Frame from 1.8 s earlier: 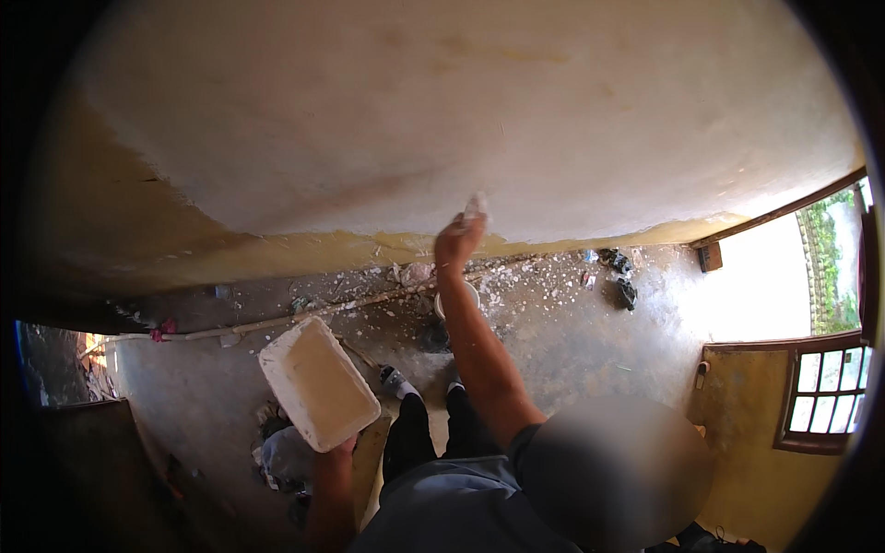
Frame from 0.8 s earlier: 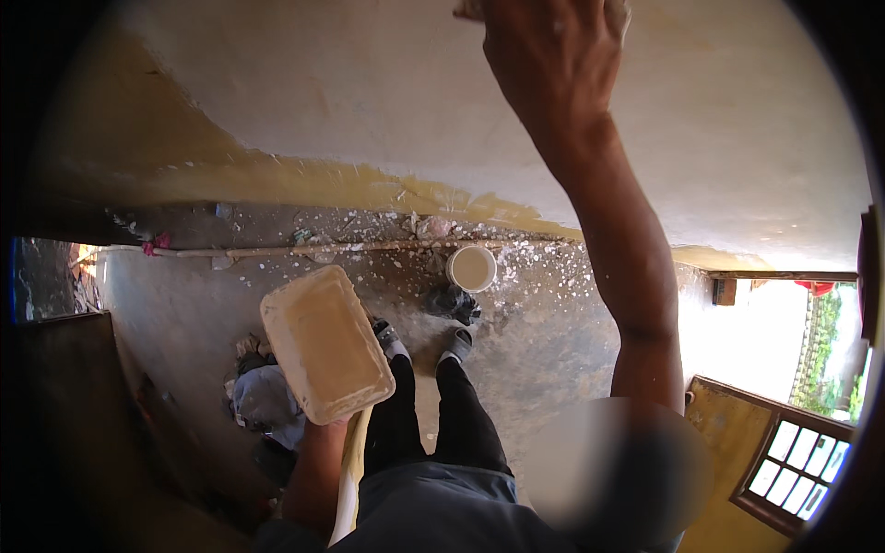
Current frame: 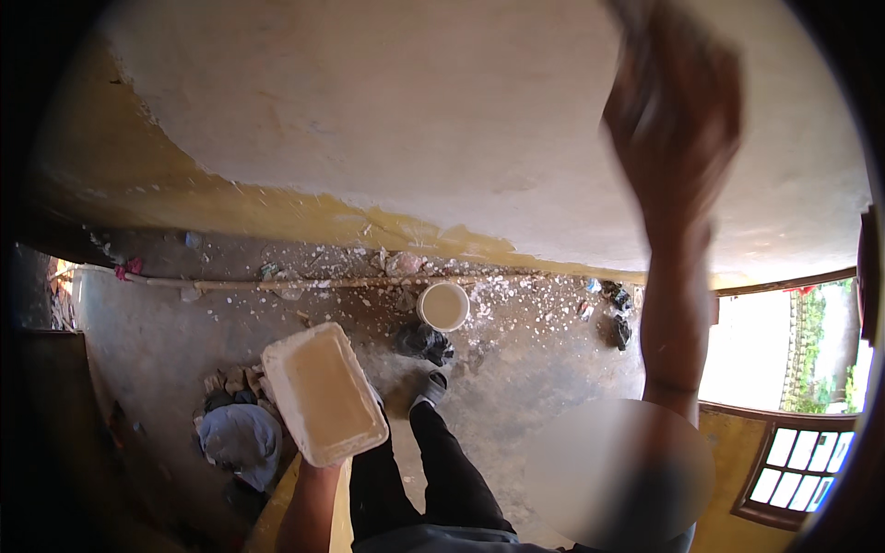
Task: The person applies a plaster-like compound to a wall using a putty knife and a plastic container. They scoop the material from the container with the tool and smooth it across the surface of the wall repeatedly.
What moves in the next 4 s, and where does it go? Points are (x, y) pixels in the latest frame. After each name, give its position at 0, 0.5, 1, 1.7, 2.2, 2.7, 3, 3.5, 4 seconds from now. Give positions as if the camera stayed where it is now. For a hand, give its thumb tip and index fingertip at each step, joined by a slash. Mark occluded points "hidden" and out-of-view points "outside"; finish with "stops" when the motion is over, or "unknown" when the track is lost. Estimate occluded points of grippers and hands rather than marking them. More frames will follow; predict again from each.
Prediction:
red plaster-covered putty knife: (629, 17) (513, 172) (529, 183) (531, 185) (500, 216) (460, 156) (539, 218) (495, 195) (485, 204)
right hand: (610, 48)/outside (493, 197)/(483, 167) (496, 193)/(523, 180) (522, 187)/(545, 178) (497, 217)/(509, 202) (458, 196)/(476, 169) (516, 223)/(531, 210) (479, 215)/(474, 191) (459, 211)/(485, 214)

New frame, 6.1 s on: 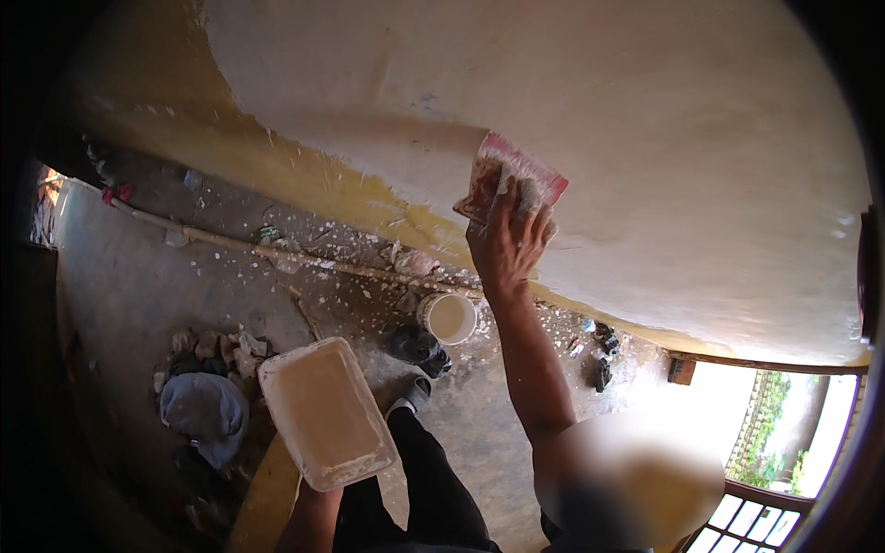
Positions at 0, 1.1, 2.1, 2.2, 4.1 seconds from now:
red plaster-covered putty knife: (509, 180) (696, 171) hidden hidden (604, 422)
right hand: (492, 201)/(511, 174) (658, 184)/(690, 159) unknown

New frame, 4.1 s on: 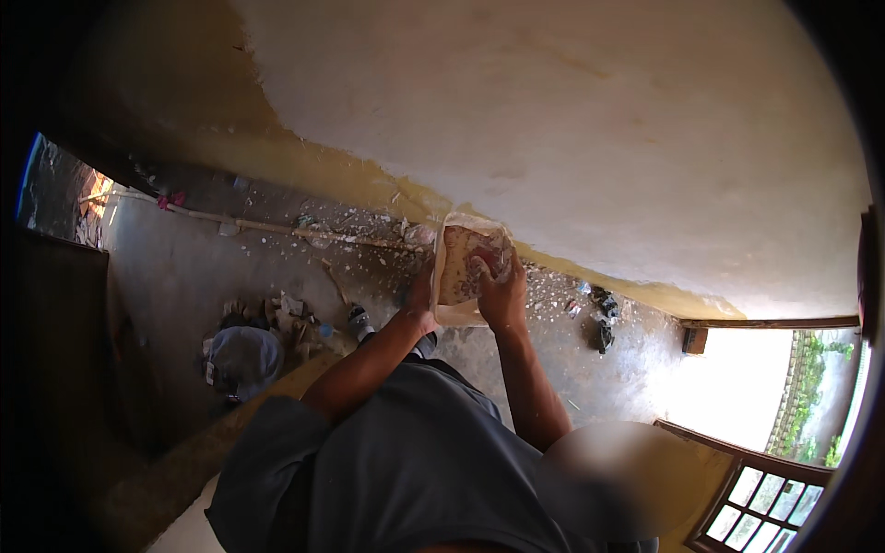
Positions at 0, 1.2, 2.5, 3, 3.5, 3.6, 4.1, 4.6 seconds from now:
red plaster-covered putty knife: (485, 263) (516, 249) (533, 183) (489, 223) (505, 193) (512, 175) (514, 224) (545, 192)
right hand: (476, 260)/(490, 242) (531, 258)/(532, 250) (549, 182)/(546, 183) (490, 225)/(493, 223) (517, 190)/(515, 187) (530, 176)/(525, 171) (517, 226)/(521, 225) (554, 192)/(561, 192)

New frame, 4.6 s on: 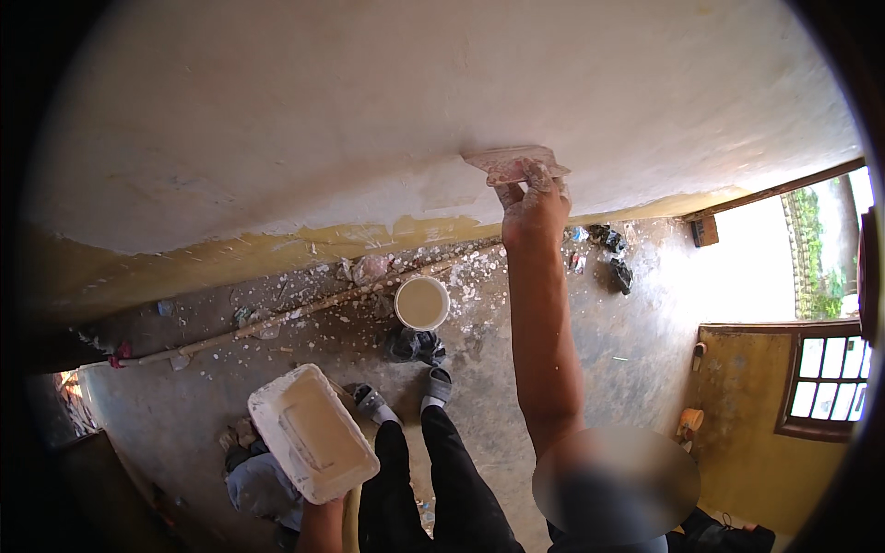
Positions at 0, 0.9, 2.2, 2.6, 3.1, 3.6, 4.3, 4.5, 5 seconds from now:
white rectangular plastic container: hidden (362, 379) (401, 316) (386, 338) (366, 369) (346, 400) (348, 409) (348, 411) (348, 387)
red plaster-covered putty knife: (514, 165) (400, 370) (446, 305) (481, 243) (492, 210) (614, 98) (466, 213) (485, 188) (553, 133)
right hand: (531, 160)/(539, 154) (428, 362)/(437, 338) (467, 298)/(475, 285) (498, 251)/(499, 245) (506, 205)/(504, 201) (644, 102)/(633, 97) (477, 211)/(477, 207) (503, 181)/(498, 177) (598, 162)/(581, 142)

